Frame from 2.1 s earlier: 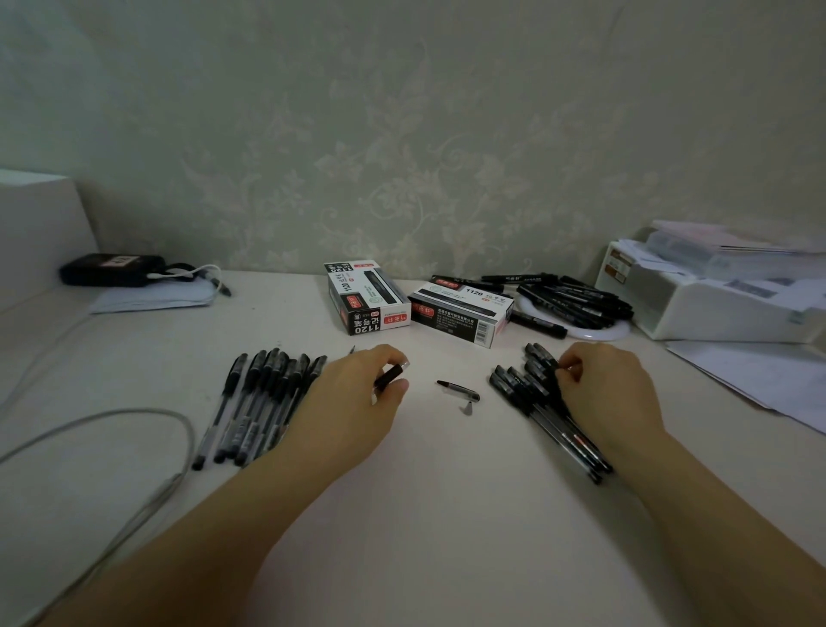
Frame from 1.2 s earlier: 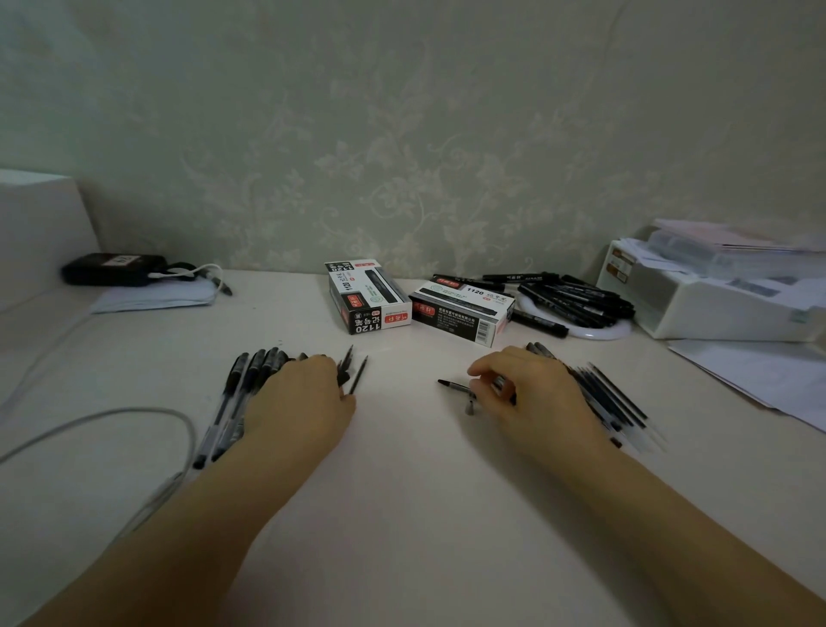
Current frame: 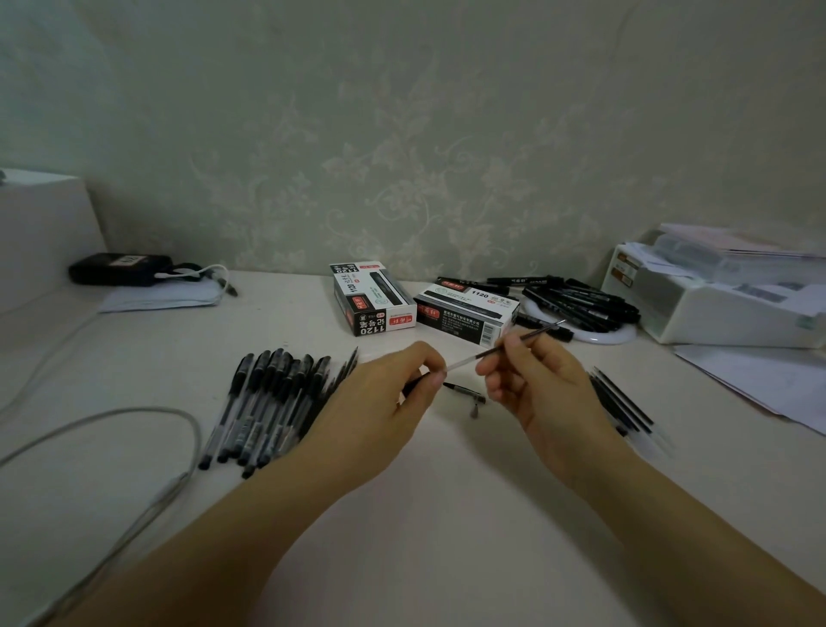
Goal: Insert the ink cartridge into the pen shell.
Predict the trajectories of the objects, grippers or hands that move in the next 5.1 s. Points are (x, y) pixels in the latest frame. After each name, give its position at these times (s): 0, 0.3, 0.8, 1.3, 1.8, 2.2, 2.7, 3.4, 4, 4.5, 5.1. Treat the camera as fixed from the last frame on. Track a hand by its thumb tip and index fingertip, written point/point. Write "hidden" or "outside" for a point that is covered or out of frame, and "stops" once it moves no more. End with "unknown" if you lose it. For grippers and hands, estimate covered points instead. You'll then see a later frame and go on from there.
clear pen shell with black grip: (413, 385) (415, 390) (414, 388) (407, 385) (398, 380) (400, 382) (411, 403) (412, 405) (428, 399) stops
thin black ink cartridge: (488, 353) (485, 356) (449, 369) (442, 364) hidden hidden hidden hidden hidden hidden hidden
small metal pen tip: (474, 412) (474, 412) (474, 412) (474, 412) (474, 412) (466, 401) (457, 385) (449, 392) (450, 396) (451, 398) hidden
left hand: (442, 371)/(446, 380) (446, 375)/(450, 388) (445, 373)/(454, 369) (435, 370)/(447, 366) (425, 364)/(434, 363) (427, 367)/(436, 365) (445, 390)/(453, 393) (447, 398)/(453, 398) (448, 403)/(458, 398) (446, 401)/(456, 396) (446, 404)/(449, 398)
right hand: (507, 337)/(492, 343) (492, 345)/(482, 349) (462, 368)/(462, 358) (454, 412)/(439, 404) (475, 394)/(466, 372) (439, 433)/(434, 414) (459, 381)/(453, 371) (449, 397)/(445, 384) (452, 382)/(456, 413) (455, 380)/(459, 413) (447, 393)/(448, 408)

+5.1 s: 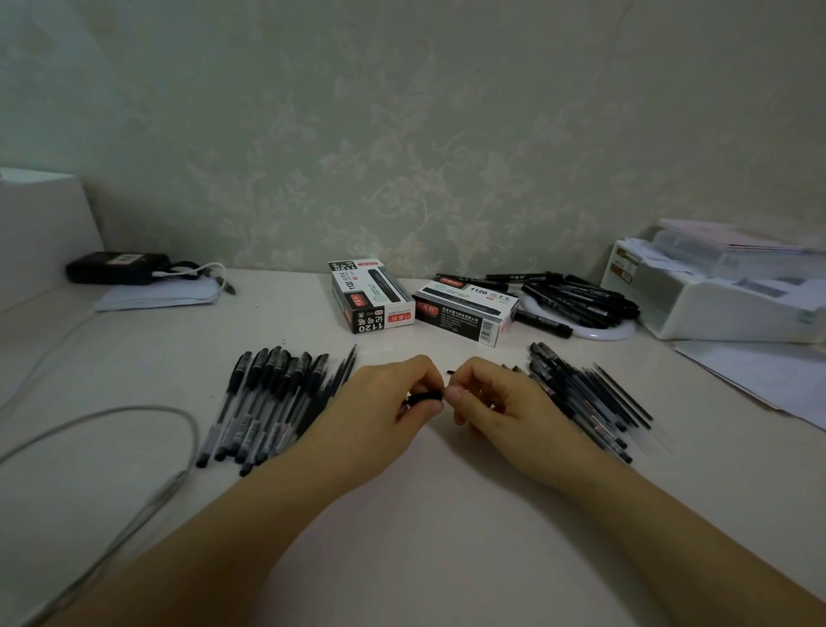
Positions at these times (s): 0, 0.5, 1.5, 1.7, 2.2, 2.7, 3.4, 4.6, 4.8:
clear pen shell with black grip: (423, 397) (426, 393) (404, 372) (409, 380) (403, 388) (405, 393) (418, 403) (323, 347) (301, 358)
small metal pen tip: hidden hidden (434, 360) (438, 369) (436, 379) (437, 387) hidden hidden hidden
pen cap with black clip: (457, 374) (457, 374) (457, 374) (455, 381) (450, 398) (460, 381) (452, 405) (337, 331) (305, 346)
left hand: (445, 400)/(447, 394) (446, 397)/(446, 391) (423, 369)/(427, 364) (425, 377)/(430, 372) (426, 381)/(431, 379) (430, 387)/(437, 383) (435, 403)/(435, 405) (330, 336)/(326, 329) (295, 357)/(291, 351)
right hand: (445, 390)/(447, 404) (449, 383)/(452, 410) (453, 385)/(451, 351) (459, 394)/(448, 392) (467, 394)/(446, 374) (457, 384)/(443, 376) (446, 411)/(433, 400) (465, 378)/(459, 345) (464, 382)/(454, 353)

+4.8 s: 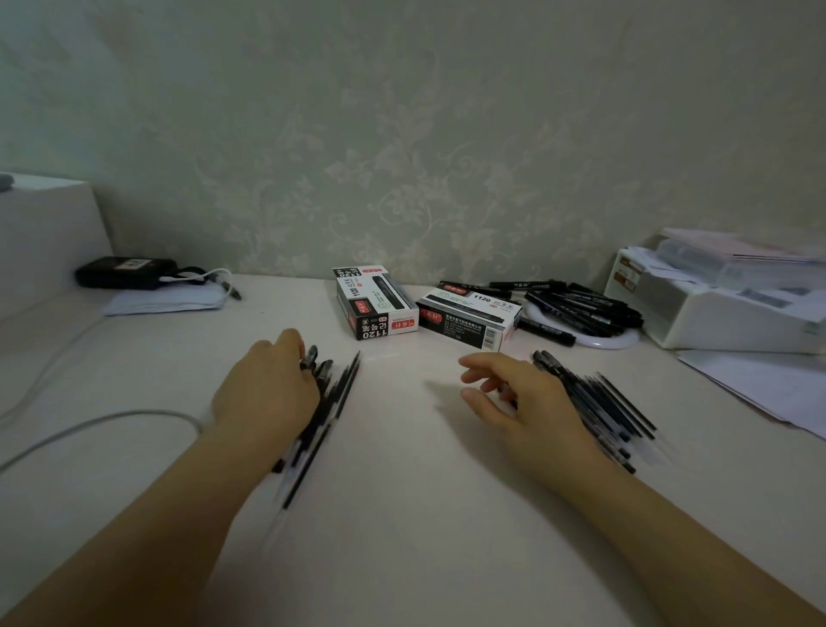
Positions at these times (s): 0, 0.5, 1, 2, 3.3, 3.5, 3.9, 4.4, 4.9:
clear pen shell with black grip: hidden hidden (508, 402) (428, 397) (408, 397) (411, 395) (428, 398) (432, 391) (434, 392)
pen cap with black clip: hidden hidden (495, 391) (448, 392) (463, 394) (466, 388) hidden hidden hidden
small metal pen tip: hidden hidden hidden hidden (430, 390) (436, 388) (448, 394) (448, 391) hidden
left hand: (300, 364)/(296, 358) (358, 362)/(354, 353) (406, 393)/(407, 396) (439, 400)/(446, 401) (417, 391)/(415, 393) (425, 390)/(423, 390) (448, 399)/(437, 395) (442, 391)/(438, 398) (443, 393)/(439, 398)
right hand: (467, 390)/(458, 361) (505, 383)/(526, 368) (498, 387)/(513, 392) (454, 381)/(451, 384) (472, 401)/(472, 402) (468, 389)/(472, 395) (448, 382)/(452, 408) (447, 398)/(443, 385) (449, 387)/(446, 380)

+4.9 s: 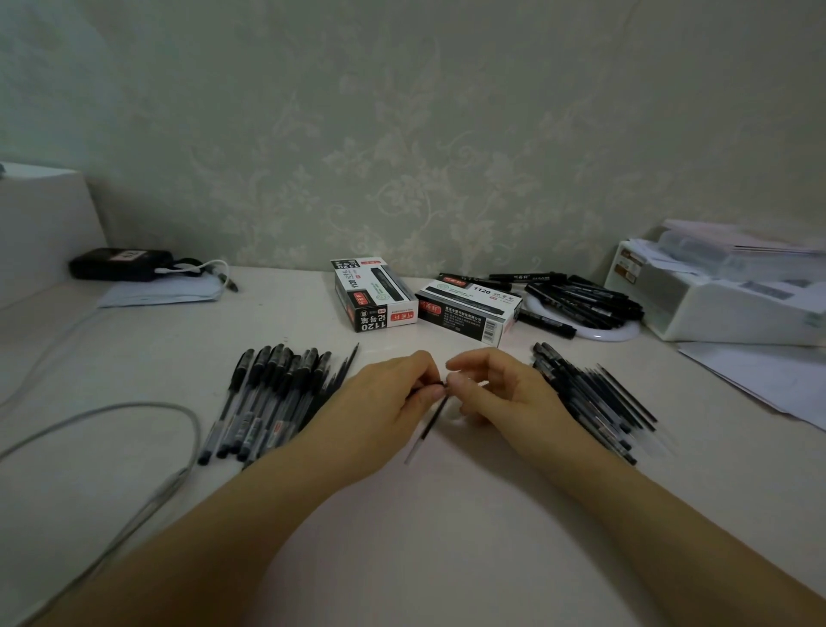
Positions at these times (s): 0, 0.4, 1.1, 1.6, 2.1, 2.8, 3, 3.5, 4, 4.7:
clear pen shell with black grip: (434, 384) (435, 384) (434, 382) (433, 383) (428, 381) (441, 371) (444, 372) (430, 377) (415, 374) (348, 373)
small metal pen tip: hidden hidden (451, 377) hidden hidden hidden hidden (465, 406) stops
thin black ink cartridge: hidden hidden hidden (454, 377) (452, 372) (468, 359) (470, 360) (572, 358) hidden hidden
left hand: (443, 384)/(439, 390) (444, 385)/(441, 390) (440, 384)/(453, 371) (439, 381)/(457, 372) (431, 376)/(458, 361) (442, 373)/(475, 349) (442, 374)/(475, 348) (436, 374)/(458, 345) (422, 370)/(434, 355) (348, 371)/(334, 379)
right hand: (449, 378)/(446, 371) (447, 380)/(446, 374) (455, 367)/(454, 389) (462, 371)/(457, 369) (457, 404)/(458, 400) (451, 371)/(437, 375) (462, 369)/(442, 366) (546, 335)/(542, 346) (565, 363)/(571, 376) (495, 362)/(488, 359)

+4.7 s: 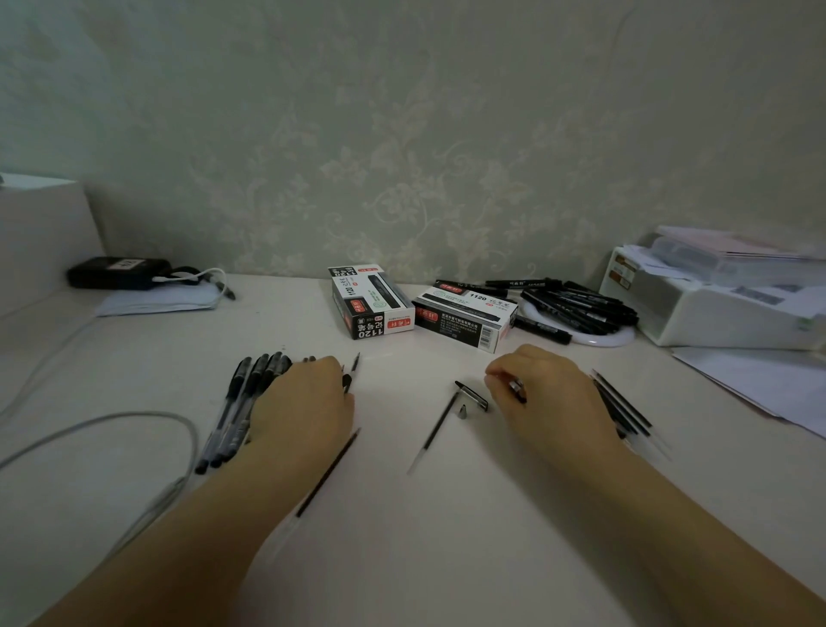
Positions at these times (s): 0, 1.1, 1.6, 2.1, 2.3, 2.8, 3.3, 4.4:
clear pen shell with black grip: (346, 380) (373, 381) (416, 397) (409, 395) (409, 390) (413, 395) (409, 386) (412, 403)
small metal pen tip: (462, 412) (462, 412) (462, 412) (462, 412) (462, 412) (462, 412) hidden (448, 390)
thin black ink cartridge: (354, 367) (393, 369) (464, 369) (485, 359) (492, 358) (494, 358) (448, 363) hidden
thin black ink cartridge: (435, 430) (436, 388) hidden hidden hidden hidden hidden hidden
left hand: (345, 379)/(331, 387) (377, 379)/(361, 386) (440, 391)/(432, 398) (442, 383)/(442, 392) (439, 379)/(442, 387) (444, 384)/(449, 390) (436, 374)/(442, 377) (442, 396)/(455, 390)
right hand: (492, 369)/(485, 366) (394, 463)/(374, 449) (454, 369)/(441, 385) (493, 346)/(475, 357) (499, 346)/(483, 356) (500, 344)/(483, 353) (434, 385)/(428, 369) (451, 385)/(448, 381)

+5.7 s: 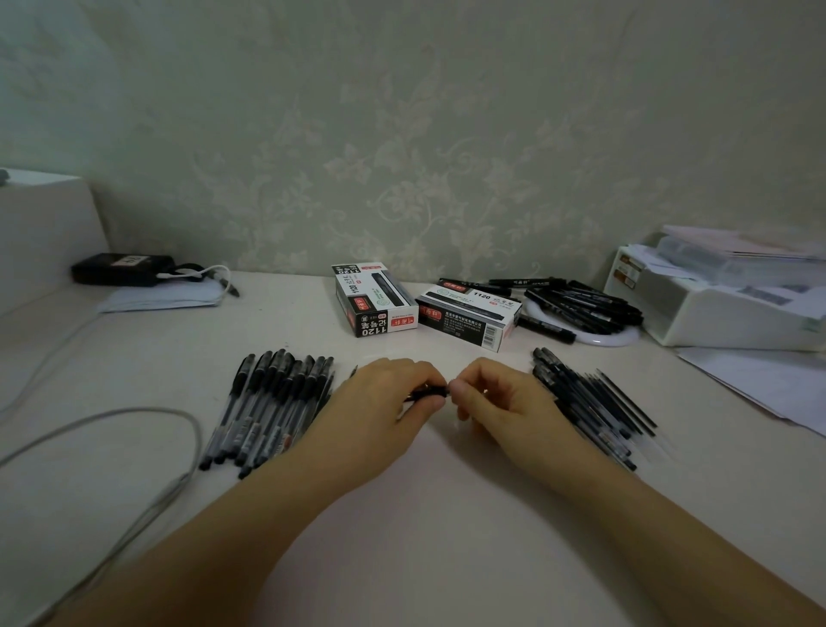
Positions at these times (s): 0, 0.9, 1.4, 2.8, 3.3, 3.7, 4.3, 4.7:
clear pen shell with black grip: (427, 392) (428, 385) (412, 390) (423, 395) (366, 350) (310, 364) hidden hidden
pen cap with black clip: hidden hidden (459, 390) (450, 399) (386, 336) (318, 355) hidden hidden
small metal pen tip: hidden (454, 382) (437, 386) hidden hidden hidden hidden hidden
left hand: (444, 394)/(453, 388) (446, 385)/(450, 379) (418, 384)/(429, 381) (434, 390)/(434, 394) (371, 343)/(364, 344) (307, 367)/(296, 368) (429, 396)/(427, 388) (453, 428)/(452, 421)
right hand: (449, 383)/(451, 403) (463, 364)/(455, 392) (471, 389)/(466, 391) (446, 399)/(436, 394) (455, 381)/(454, 345) (458, 391)/(450, 372) (503, 386)/(518, 382) (500, 387)/(515, 389)

